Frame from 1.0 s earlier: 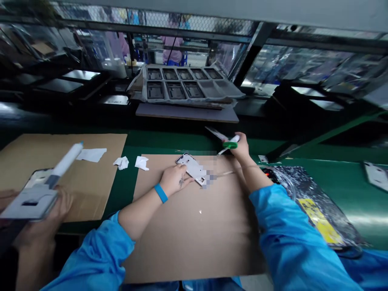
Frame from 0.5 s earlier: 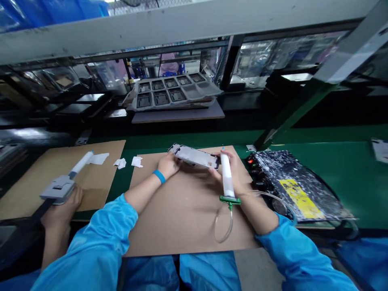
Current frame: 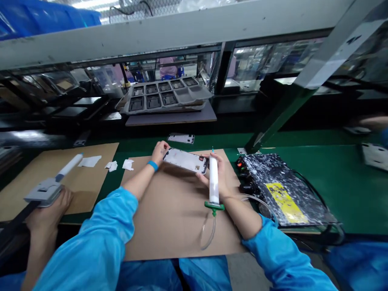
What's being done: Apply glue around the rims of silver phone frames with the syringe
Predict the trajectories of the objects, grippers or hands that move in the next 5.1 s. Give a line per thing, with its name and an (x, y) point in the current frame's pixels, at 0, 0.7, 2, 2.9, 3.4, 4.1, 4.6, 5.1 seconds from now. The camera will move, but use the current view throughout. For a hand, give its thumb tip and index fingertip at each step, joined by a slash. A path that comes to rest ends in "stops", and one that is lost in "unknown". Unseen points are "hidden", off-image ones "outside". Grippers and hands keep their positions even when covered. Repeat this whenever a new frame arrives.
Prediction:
white glue syringe with green clip: (214, 181) (197, 190) (190, 170) stops
silver phone frame: (186, 161) (177, 175) (172, 194) stops
left hand: (171, 149)/(169, 148) (169, 182)/(166, 156) (172, 185)/(170, 175) stops
right hand: (195, 173)/(209, 155) (189, 185)/(190, 169) (169, 175)/(173, 173) (168, 175)/(174, 173) stops

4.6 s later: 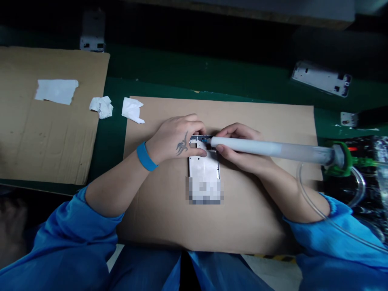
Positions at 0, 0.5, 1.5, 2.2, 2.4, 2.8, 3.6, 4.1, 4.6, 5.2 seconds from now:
white glue syringe with green clip: (273, 150) (276, 148) (279, 147) (280, 146) (280, 145) (279, 145) (272, 146) (266, 171) (245, 135) (191, 74)
silver phone frame: (204, 171) (205, 170) (205, 170) (205, 170) (204, 170) (204, 170) (203, 172) (195, 144) (216, 116) (260, 75)
left hand: (207, 154)/(202, 138) (208, 156)/(202, 138) (207, 155)/(202, 138) (207, 155)/(202, 138) (207, 156)/(202, 138) (206, 155)/(202, 137) (207, 156)/(203, 137) (176, 104)/(172, 97) (179, 113)/(186, 104) (178, 107)/(177, 102)
right hand: (209, 146)/(218, 140) (210, 147)/(220, 141) (215, 146)/(224, 141) (214, 142)/(223, 140) (213, 143)/(223, 139) (213, 141)/(222, 137) (211, 141)/(219, 138) (226, 157)/(223, 130) (217, 121)/(230, 102) (169, 69)/(198, 48)

